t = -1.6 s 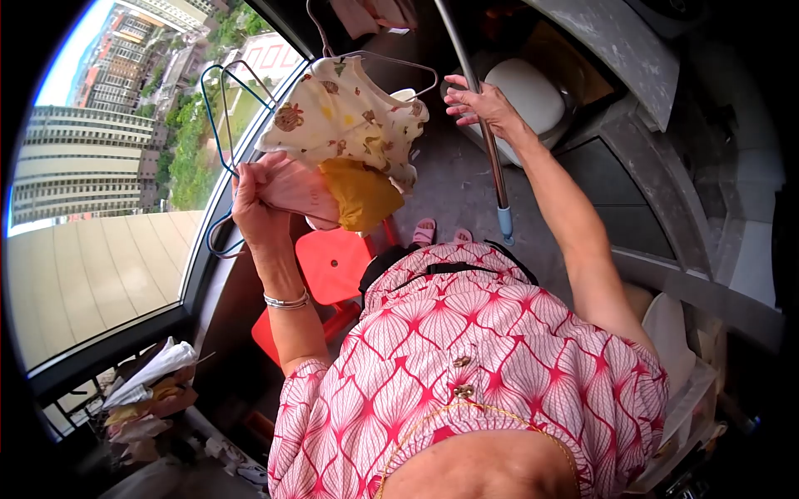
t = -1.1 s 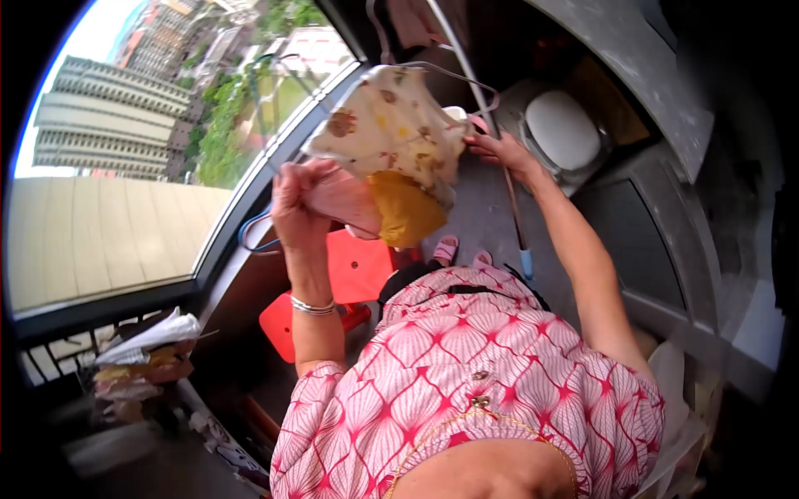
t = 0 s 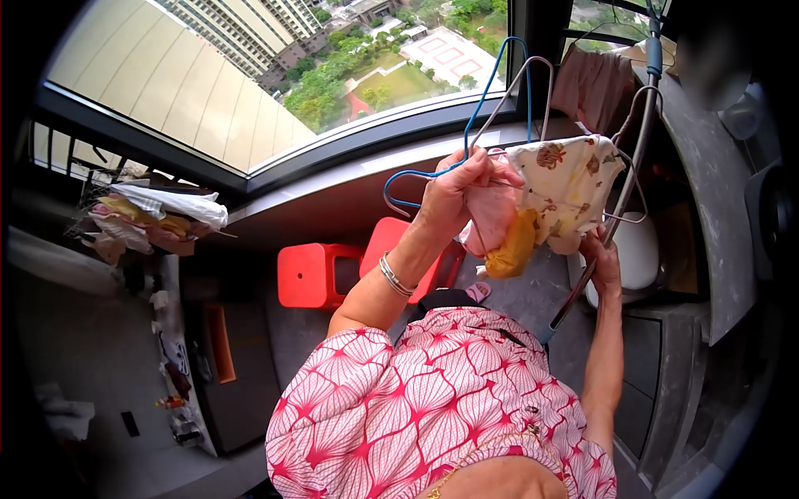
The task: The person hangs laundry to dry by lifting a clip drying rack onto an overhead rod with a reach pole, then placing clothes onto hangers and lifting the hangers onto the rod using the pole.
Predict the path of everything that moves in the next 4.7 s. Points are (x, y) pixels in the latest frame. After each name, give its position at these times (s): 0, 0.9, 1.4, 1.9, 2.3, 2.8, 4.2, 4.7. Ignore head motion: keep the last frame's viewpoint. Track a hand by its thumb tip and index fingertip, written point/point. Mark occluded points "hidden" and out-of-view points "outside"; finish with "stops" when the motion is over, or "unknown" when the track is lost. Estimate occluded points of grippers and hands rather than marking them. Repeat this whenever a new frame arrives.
metal reach pole with blue fork: (621, 206) (653, 217) (665, 218) (663, 207) (662, 159) (651, 168) outside outside
cream printed baby onesie: (568, 187) (558, 186) (562, 192) (562, 189) (543, 185) (545, 166) (618, 488) outside
pale pink wire hanger: (614, 147) (572, 130) (569, 133) (574, 131) (567, 131) (574, 127) (656, 489) outside
bunch of blue and pink hangers: (481, 125) (441, 133) (438, 122) (451, 123) (440, 128) (433, 151) (696, 433) (694, 456)
bunch of pink and yellow baby clothes: (502, 228) (498, 232) (491, 228) (495, 227) (469, 217) (493, 217) (601, 459) (613, 467)
left hand: (481, 155)/(484, 171) (444, 155)/(447, 181) (427, 148)/(431, 174) (440, 152)/(446, 174) (444, 155)/(444, 171) (442, 158)/(457, 171) (674, 432)/(656, 431) (683, 445)/(667, 445)
right hand: (590, 233)/(585, 221) (634, 205)/(630, 199) (646, 203)/(643, 199) (640, 193)/(636, 187) (632, 179)/(627, 177) (627, 174)/(620, 169) outside outside

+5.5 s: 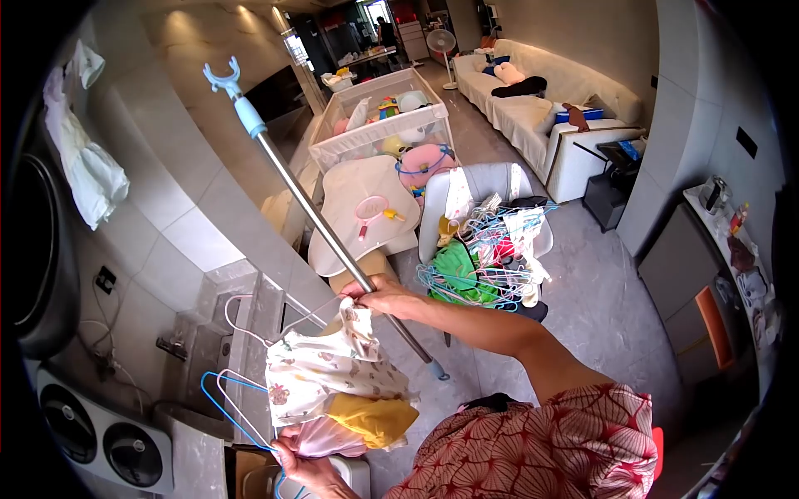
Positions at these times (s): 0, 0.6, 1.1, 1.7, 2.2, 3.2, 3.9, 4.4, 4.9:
metal reach pole with blue fork: (325, 231) (314, 217) (302, 253) (357, 308) (347, 312) (337, 256) (321, 331) (282, 309) (301, 200)
cream printed baby onesie: (331, 366) (327, 369) (315, 378) (303, 384) (296, 383) (297, 380) (299, 405) (308, 406) (323, 374)
pale pink wire hanger: (277, 342) (271, 353) (267, 361) (256, 363) (252, 360) (254, 381) (249, 380) (250, 389) (264, 374)
bunch of blue and pink hangers: (250, 422) (265, 419) (266, 424) (263, 426) (260, 429) (265, 450) (259, 449) (257, 451) (255, 434)
bunch of pink and yellow baby clothes: (353, 427) (352, 451) (353, 437) (339, 431) (332, 433) (337, 444) (342, 449) (352, 456) (349, 452)
left hand: (271, 445)/(292, 450) (286, 439)/(293, 437) (286, 438)/(294, 437) (285, 436)/(287, 432) (280, 435)/(284, 432) (283, 454)/(292, 453) (284, 459)/(284, 452) (286, 465)/(279, 451) (281, 460)/(287, 452)
right hand: (355, 304)/(342, 297) (337, 299)/(324, 292) (337, 310)/(326, 307) (341, 320)/(339, 313) (342, 327)/(326, 318) (323, 274)/(309, 260) (325, 356)/(311, 357) (349, 364)/(347, 364) (330, 300)/(331, 300)

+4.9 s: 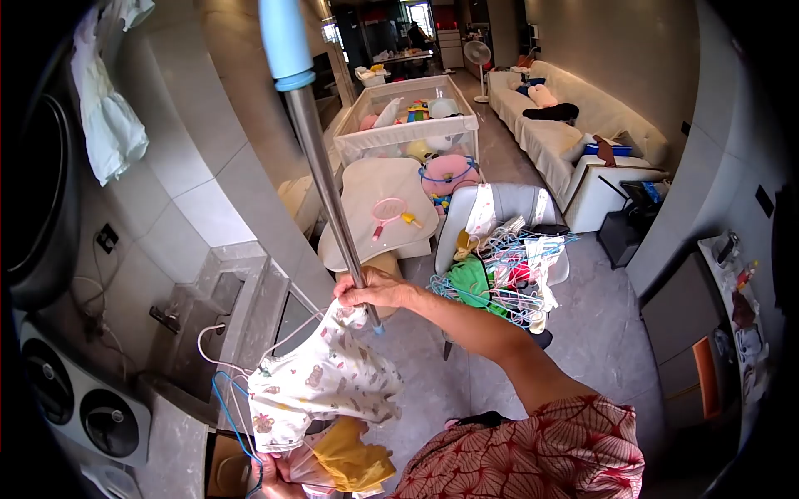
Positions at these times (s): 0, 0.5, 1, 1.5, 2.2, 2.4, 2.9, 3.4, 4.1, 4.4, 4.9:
metal reach pole with blue fork: (327, 193) (294, 198) (247, 235) (347, 246) (363, 331) (344, 335) (364, 330) (365, 319) (353, 284) (363, 259) (402, 249)
cream printed baby onesie: (322, 378) (332, 379) (338, 379) (330, 368) (316, 387) (338, 381) (354, 377) (353, 379) (351, 374) stops
pale pink wire hanger: (260, 369) (273, 366) (287, 351) (277, 350) (281, 340) (305, 339) (334, 330) (330, 331) (325, 334) (332, 326) (315, 335)
bunch of blue and pink hangers: (240, 427) (248, 427) (262, 424) (262, 425) (258, 420) (270, 405) (290, 390) (285, 393) (287, 396) (288, 392) (283, 398)
bunch of pink and yellow baby clothes: (335, 459) (340, 461) (342, 457) (352, 447) (343, 448) (354, 442) (358, 440) (356, 443) stops
left hand: (263, 457)/(271, 450) (264, 449)/(276, 454) (282, 441)/(280, 442) (278, 437)/(291, 440) (280, 436)/(279, 430) (290, 426)/(290, 428) (305, 410)/(310, 416) (298, 411)/(308, 419) (302, 414)/(310, 422) stops
right hand: (342, 303)/(343, 303) (332, 315)/(334, 316) (327, 325)/(327, 325) (324, 262)/(332, 265) (350, 345)/(349, 348) (358, 360)/(360, 361) (389, 366)/(384, 361) (377, 355)/(376, 354) (384, 325)/(386, 322) (387, 310)/(393, 309) (387, 296)/(388, 293)

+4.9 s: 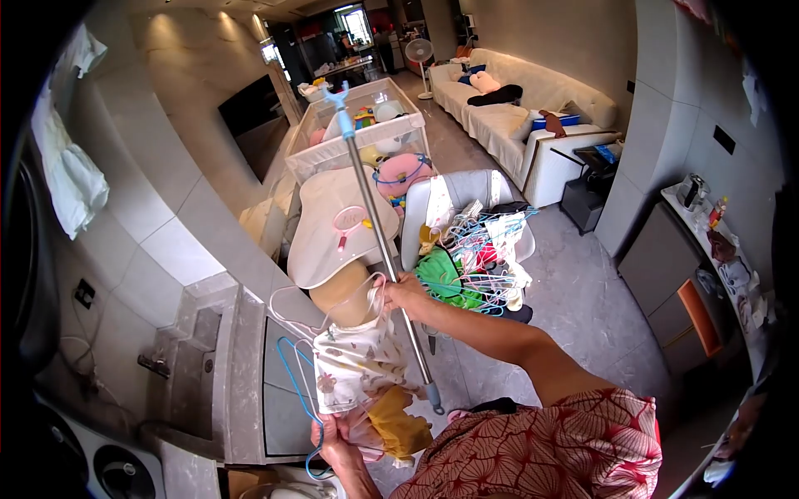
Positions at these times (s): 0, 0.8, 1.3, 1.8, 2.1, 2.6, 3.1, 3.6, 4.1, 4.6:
metal reach pole with blue fork: (381, 243) (361, 202) (302, 241) (364, 233) (371, 249) (355, 265) (309, 274) (253, 297) (273, 235) (343, 228)
cream printed baby onesie: (360, 362) (363, 353) (370, 351) (338, 337) (335, 345) (345, 353) (347, 359) (341, 357) (350, 356) (334, 347)
pale pink wire hanger: (318, 334) (317, 332) (327, 307) (301, 318) (304, 324) (312, 329) (320, 324) (297, 342) (317, 326) (295, 319)
bunch of blue and pink hangers: (302, 399) (299, 401) (309, 381) (285, 390) (290, 397) (290, 402) (298, 397) (268, 405) (270, 395) (263, 401)
bunch of pink and yellow baby clothes: (385, 427) (384, 430) (385, 415) (367, 412) (366, 418) (371, 423) (370, 421) (360, 428) (358, 431) (363, 418)
left hand: (324, 414)/(332, 416) (322, 417)/(322, 415) (331, 392)/(337, 397) (305, 405)/(319, 409) (307, 409)/(320, 413) (306, 413)/(318, 417) (314, 413)/(319, 417) (288, 423)/(300, 431) (284, 404)/(293, 409) (286, 408)/(294, 416)
right hand: (376, 288)/(376, 285) (381, 269)/(380, 267) (341, 293)/(353, 293) (359, 267)/(356, 261) (358, 274)/(355, 273) (350, 296)/(345, 291) (339, 314)/(335, 315) (342, 309)/(345, 298) (349, 305)/(353, 308) (358, 282)/(351, 277)

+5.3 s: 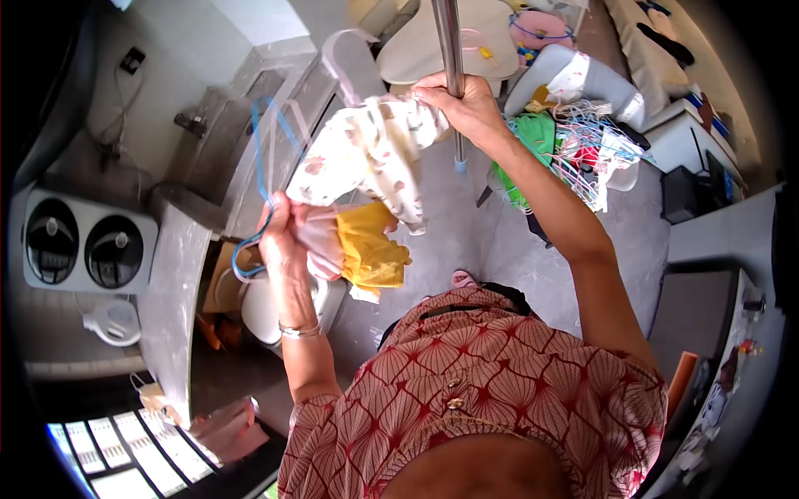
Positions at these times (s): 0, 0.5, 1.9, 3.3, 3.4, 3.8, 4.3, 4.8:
metal reach pole with blue fork: (452, 56) (433, 61) (490, 11) (425, 175) (441, 184) (468, 186) (472, 137) (470, 127)
cream printed baby onesie: (368, 150) (351, 159) (364, 146) (346, 187) (347, 167) (415, 162) (437, 86) (424, 82)
pale pink wire hanger: (360, 105) (329, 116) (315, 106) hidden hidden (348, 113) outside outside
bunch of blue and pink hangers: (265, 181) (257, 196) (279, 204) (268, 214) (279, 216) (330, 229) (448, 210) (460, 198)
bunch of pink and yellow baby clothes: (353, 246) (347, 249) (385, 252) (396, 261) (399, 258) (438, 255) (504, 252) (525, 227)
left hand: (275, 194)/(286, 203) (266, 208)/(280, 214) (301, 210)/(307, 204) (296, 237)/(300, 229) (299, 241)/(306, 218) (346, 234)/(350, 215) (470, 230)/(468, 220) (488, 214)/(484, 200)
right hand: (423, 91)/(418, 88) (401, 95)/(400, 87) (476, 89)/(476, 82) (504, 216)/(510, 216) (504, 220)/(508, 219) (512, 223)/(515, 222) (507, 188)/(502, 188) (501, 184)/(499, 171)

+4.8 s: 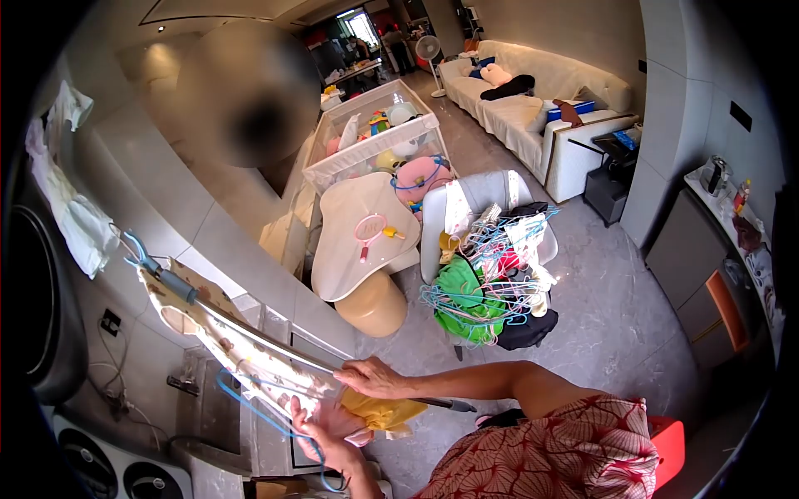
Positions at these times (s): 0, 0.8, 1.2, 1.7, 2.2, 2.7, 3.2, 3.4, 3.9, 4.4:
metal reach pole with blue fork: (287, 352) (267, 370) (276, 365) (269, 396) (245, 387) (230, 380) (166, 314) (124, 287) (74, 244) (54, 235)
cream printed baby onesie: (231, 337) (207, 325) (215, 356) (189, 401) (176, 408) (169, 388) (103, 365) (85, 327) (54, 241) (33, 234)
pale pink wire hanger: (150, 272) (142, 326) (145, 318) (127, 383) (103, 365) (84, 347) (28, 231) hidden hidden hidden
bunch of blue and pink hangers: (275, 418) (291, 381) (312, 375) (278, 375) (261, 368) (263, 371) (224, 399) (257, 442) (292, 478) (293, 481)
bunch of pink and yellow baby clothes: (365, 415) (376, 428) (376, 427) (370, 433) (355, 436) (361, 435) (346, 440) (372, 468) (390, 485) (392, 485)
left hand: (305, 423)/(309, 410) (303, 406)/(311, 401) (314, 401)/(319, 394) (281, 401)/(286, 388) (273, 393)/(278, 383) (276, 390)/(280, 379) (256, 430)/(259, 415) (281, 463)/(292, 453) (316, 489)/(322, 480) (318, 491)/(322, 482)
right hand: (346, 382)/(334, 374) (351, 388)/(341, 380) (355, 387)/(348, 379) (400, 385)/(390, 370) (413, 387)/(408, 370) (416, 380)/(404, 365) (333, 368)/(330, 356) (276, 351)/(273, 341) (158, 319)/(161, 318) (112, 297)/(123, 303)

